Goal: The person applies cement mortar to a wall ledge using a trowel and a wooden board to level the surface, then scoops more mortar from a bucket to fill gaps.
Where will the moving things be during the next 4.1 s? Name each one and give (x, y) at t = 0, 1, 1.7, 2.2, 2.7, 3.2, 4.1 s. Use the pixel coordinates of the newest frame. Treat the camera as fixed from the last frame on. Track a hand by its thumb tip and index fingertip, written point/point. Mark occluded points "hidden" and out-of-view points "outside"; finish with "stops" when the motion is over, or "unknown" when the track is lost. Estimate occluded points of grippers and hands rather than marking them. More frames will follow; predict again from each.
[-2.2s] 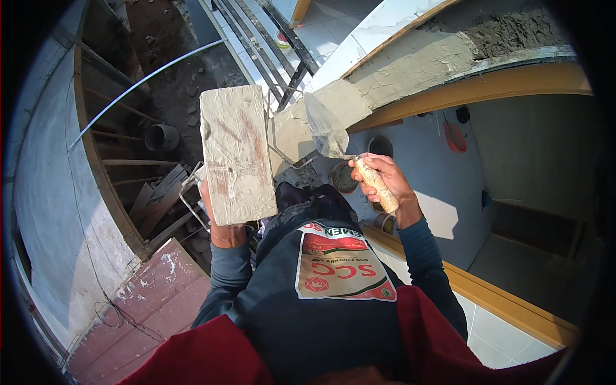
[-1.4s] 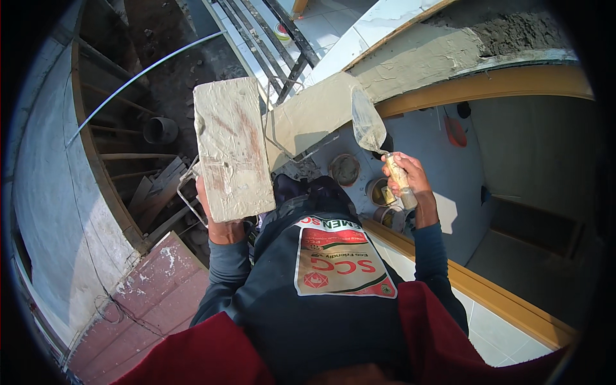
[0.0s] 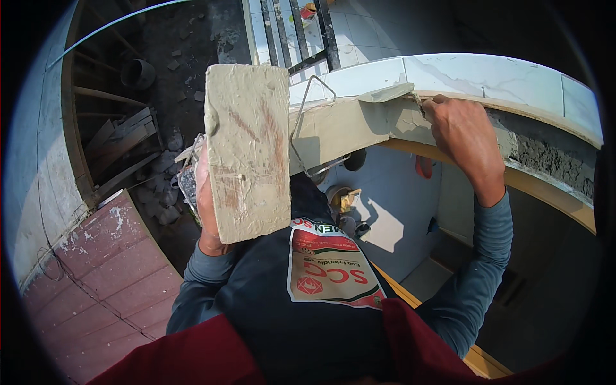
steel trowel with wooden handle: (406, 90) (407, 98) (396, 102) (396, 162) (402, 147) (394, 155) (362, 144)
mortar-coated rectangular wooden float: (248, 152) (243, 149) (243, 151) (237, 150) (230, 143) (226, 141) (214, 142)
left hand: (236, 169)/(227, 138) (229, 164)/(219, 132) (231, 170)/(226, 140) (222, 172)/(222, 139) (215, 165)/(217, 137) (206, 158)/(212, 131) (202, 159)/(206, 134)
right hand: (441, 118)/(441, 116) (439, 139)/(435, 127) (423, 144)/(418, 123) (382, 190)/(384, 185) (381, 174)/(388, 167) (374, 183)/(375, 179) (358, 165)/(342, 157)

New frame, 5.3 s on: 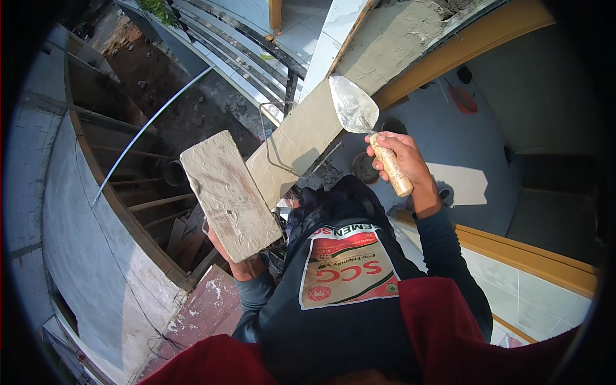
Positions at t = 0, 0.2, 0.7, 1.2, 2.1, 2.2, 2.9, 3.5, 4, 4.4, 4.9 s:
steel trowel with wooden handle: (364, 123) (358, 125) (332, 152) (352, 130) (343, 135) (333, 152) (342, 152) (402, 98) (395, 115) (366, 128) (411, 101)
mortar-coated rectangular wooden float: (230, 195) (228, 197) (230, 196) (228, 197) (229, 196) (229, 196) (226, 198) (231, 192) (253, 182) (245, 182) (255, 178)
left hand: (227, 211)/(219, 193) (225, 214)/(219, 195) (225, 212)/(219, 194) (225, 214)/(218, 194) (222, 212)/(219, 193) (219, 213)/(218, 194) (220, 215)/(217, 195) (219, 205)/(220, 184) (237, 192)/(244, 174) (228, 191)/(239, 172) (240, 191)/(250, 170)
right hand: (380, 137)/(369, 140) (381, 136)/(364, 139) (370, 155)/(351, 163) (381, 139)/(361, 146) (376, 144)/(357, 152) (373, 150)/(355, 162) (370, 172)/(359, 176) (392, 146)/(398, 134) (385, 160)/(396, 145) (361, 164)/(368, 155) (390, 164)/(395, 143)

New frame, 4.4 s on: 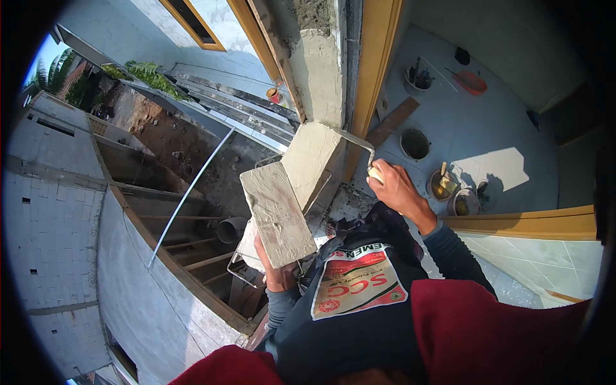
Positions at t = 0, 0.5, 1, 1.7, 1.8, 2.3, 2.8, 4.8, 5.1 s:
steel trowel with wooden handle: (366, 145) (378, 110) (360, 192) (372, 171) (370, 184) (354, 128) (361, 112) (364, 134) (360, 125)
mortar-coated rectangular wooden float: (277, 214) (284, 209) (271, 189) (299, 180) (295, 178) (299, 185) (297, 190) (296, 196) (294, 195)
left hand: (265, 223)/(271, 207) (274, 221)/(280, 203) (259, 198)/(273, 180) (275, 183)/(292, 169) (280, 179)/(292, 167) (285, 192)/(295, 179) (283, 199)/(294, 185) (278, 205)/(290, 190) (279, 201)/(289, 188)
right hand: (371, 177)/(375, 168) (379, 166)/(379, 148) (401, 188)/(389, 197) (400, 186)/(395, 173) (397, 197)/(391, 184) (370, 161)/(373, 147) (377, 146)/(382, 134) (373, 170)/(377, 156) (365, 161)/(371, 148)

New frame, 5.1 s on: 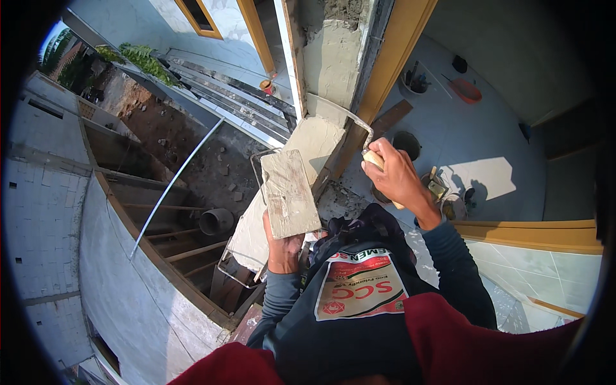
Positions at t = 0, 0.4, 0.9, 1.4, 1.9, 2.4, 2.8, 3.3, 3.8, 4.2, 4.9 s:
steel trowel with wooden handle: (365, 126) (373, 120) (378, 167) (383, 137) (349, 151) (389, 163) (389, 97) (379, 119) (371, 176) (380, 98) (391, 90)
mortar-coated rectangular wooden float: (290, 193) (292, 188) (261, 168) (273, 176) (295, 163) (295, 154) (294, 173) (297, 180) (307, 161) (318, 171) (301, 185)
left hand: (273, 199)/(285, 186) (273, 195)/(285, 182) (252, 171)/(266, 156) (254, 184)/(267, 167) (281, 164)/(295, 149) (279, 165)/(295, 147) (283, 180)/(287, 160) (281, 187)/(287, 169) (288, 169)/(301, 156) (298, 166)/(309, 151) (285, 184)/(291, 167)
right hand: (368, 163)/(374, 150) (398, 173)/(390, 160) (412, 194)/(401, 195) (398, 169)/(395, 166) (371, 184)/(372, 167) (411, 187)/(412, 172) (393, 151)/(396, 134) (390, 157)/(391, 145) (394, 198)/(392, 179) (384, 148)/(387, 131) (393, 144)/(397, 129)

